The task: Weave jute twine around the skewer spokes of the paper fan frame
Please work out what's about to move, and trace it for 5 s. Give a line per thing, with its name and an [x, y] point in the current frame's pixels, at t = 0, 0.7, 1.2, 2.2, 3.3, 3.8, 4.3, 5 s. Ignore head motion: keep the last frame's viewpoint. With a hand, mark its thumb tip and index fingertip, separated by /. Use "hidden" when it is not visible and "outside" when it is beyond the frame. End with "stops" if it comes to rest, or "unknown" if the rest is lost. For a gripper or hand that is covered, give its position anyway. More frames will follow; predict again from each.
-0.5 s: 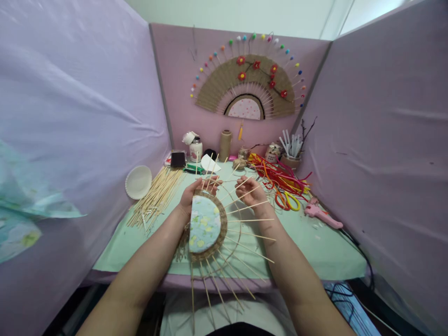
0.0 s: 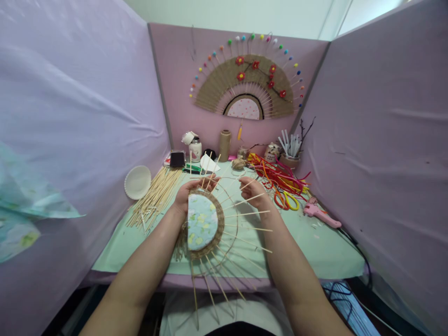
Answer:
floral fan frame with skewer spokes: [210, 224] [206, 220] [209, 224] [206, 210] [205, 208] [204, 204] [204, 203] [210, 211]
jute twine strand: [238, 180] [234, 190] [250, 179] [236, 189] [252, 177] [244, 177] [228, 183] [236, 193]
left hand: [202, 181]/[214, 174] [192, 179]/[204, 166] [198, 183]/[213, 173] [188, 175]/[197, 164] [189, 175]/[199, 166] [184, 172]/[193, 163] [183, 173]/[192, 164] [196, 178]/[205, 171]
right hand: [239, 180]/[245, 182] [236, 191]/[237, 192] [258, 171]/[257, 171] [237, 185]/[245, 191] [260, 166]/[259, 173] [245, 176]/[246, 178] [233, 185]/[231, 185] [228, 185]/[216, 192]

